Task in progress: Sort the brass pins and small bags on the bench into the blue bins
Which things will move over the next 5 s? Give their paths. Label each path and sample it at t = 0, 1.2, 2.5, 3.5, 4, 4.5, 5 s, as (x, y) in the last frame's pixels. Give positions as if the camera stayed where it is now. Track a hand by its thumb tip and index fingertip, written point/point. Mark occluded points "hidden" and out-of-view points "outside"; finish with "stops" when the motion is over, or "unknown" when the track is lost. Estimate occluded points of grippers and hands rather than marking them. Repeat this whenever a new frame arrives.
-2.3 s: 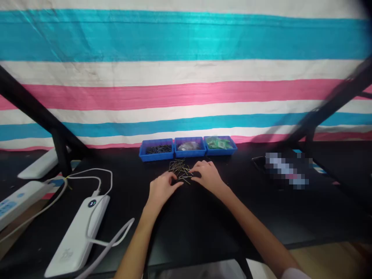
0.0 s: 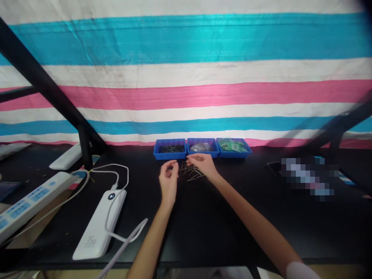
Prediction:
thin brass pin: hidden (192, 178) (197, 169) hidden hidden hidden hidden
left hand: (177, 164)/(176, 161) (190, 171)/(187, 169) (196, 173)/(194, 167) (188, 170)/(189, 168) (201, 178)/(200, 170) (198, 174)/(196, 173) (195, 171)/(193, 172)
right hand: (189, 158)/(187, 157) (195, 178)/(195, 180) (198, 167)/(196, 166) (199, 177)/(199, 177) (204, 169)/(199, 167) (201, 173)/(198, 172) (198, 176)/(195, 177)

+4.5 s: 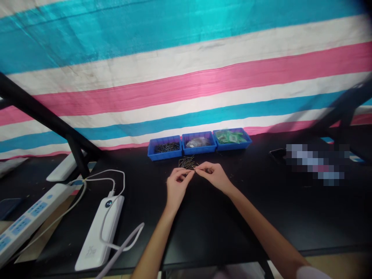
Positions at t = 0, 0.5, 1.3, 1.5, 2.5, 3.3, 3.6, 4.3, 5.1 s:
thin brass pin: (194, 170) (191, 171) (174, 149) hidden hidden hidden hidden hidden hidden
left hand: (194, 173)/(192, 172) (190, 171)/(189, 171) (170, 165)/(173, 163) (174, 167)/(176, 164) (194, 173)/(194, 168) (195, 175)/(195, 173) (177, 168)/(179, 165) (178, 170)/(182, 168) (185, 170)/(186, 169)
right hand: (197, 171)/(195, 170) (193, 175)/(192, 176) (182, 157)/(179, 152) (189, 165)/(187, 164) (197, 171)/(195, 174) (198, 169)/(195, 167) (193, 168)/(191, 167) (193, 171)/(191, 168) (196, 169)/(192, 168)

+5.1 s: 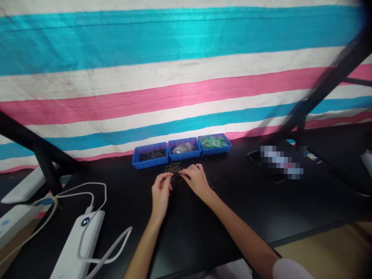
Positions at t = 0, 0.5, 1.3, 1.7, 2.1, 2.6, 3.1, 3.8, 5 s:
thin brass pin: (177, 174) (178, 175) (175, 179) (173, 172) (168, 171) hidden hidden hidden hidden
left hand: (171, 176)/(172, 175) (181, 180)/(181, 176) (175, 177)/(175, 175) (169, 176)/(172, 174) (169, 177)/(168, 173) (156, 175)/(156, 170) (165, 176)/(166, 173) (178, 180)/(175, 170) (176, 177)/(176, 176)
right hand: (182, 175)/(179, 174) (179, 174)/(176, 172) (174, 182)/(173, 184) (175, 171)/(174, 170) (168, 169)/(169, 169) (174, 170)/(170, 165) (186, 181)/(184, 182) (182, 176)/(182, 178) (181, 180)/(180, 182)

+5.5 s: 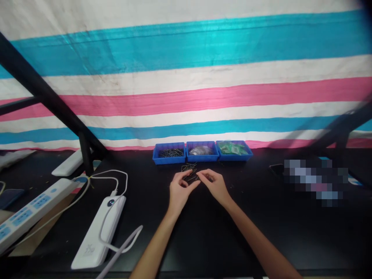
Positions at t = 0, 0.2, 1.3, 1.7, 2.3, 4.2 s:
thin brass pin: hidden hidden (194, 185) (196, 176) (195, 177) hidden
left hand: (197, 181)/(192, 172) (184, 173)/(180, 167) (174, 172)/(179, 171) (195, 178)/(189, 166) (196, 178)/(195, 177) unknown
right hand: (199, 176)/(197, 176) (195, 174)/(193, 173) (198, 185)/(199, 186) (198, 177)/(196, 179) (196, 181)/(193, 183) (185, 170)/(184, 168)

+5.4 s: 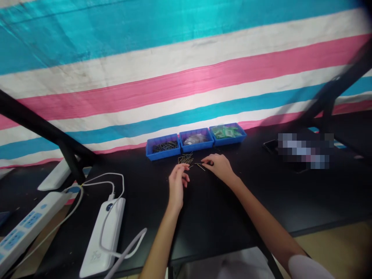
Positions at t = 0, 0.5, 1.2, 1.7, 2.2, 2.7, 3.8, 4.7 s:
thin brass pin: (198, 164) (195, 164) (192, 166) (192, 168) (196, 166) (187, 155) hidden hidden
thin brass pin: hidden (199, 179) (199, 179) (199, 179) (199, 179) (199, 179) (199, 167) (196, 168)
left hand: (184, 167)/(189, 166) (187, 167)/(189, 166) (192, 167)/(192, 165) (193, 167)/(191, 166) (197, 170)/(195, 168) (182, 166)/(182, 162) (187, 166)/(185, 163) (195, 169)/(195, 168)
right hand: (204, 164)/(202, 163) (199, 166)/(199, 168) (194, 169)/(194, 170) (193, 171)/(193, 172) (196, 163)/(196, 164) (187, 156)/(187, 157) (204, 168)/(203, 169) (195, 173)/(195, 174)

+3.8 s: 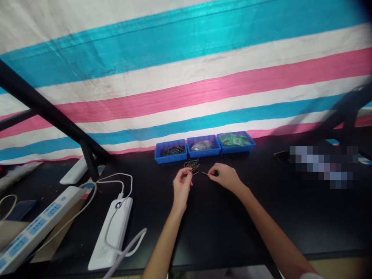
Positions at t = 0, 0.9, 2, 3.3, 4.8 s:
thin brass pin: (205, 174) (202, 175) (183, 160) hidden hidden
left hand: (193, 172)/(192, 169) (201, 176)/(201, 175) (182, 170)/(181, 166) (188, 171)/(187, 167) (191, 172)/(190, 169)
right hand: (210, 175)/(209, 176) (201, 179)/(200, 181) (189, 162)/(186, 158) (200, 176)/(200, 177) (202, 176)/(203, 177)

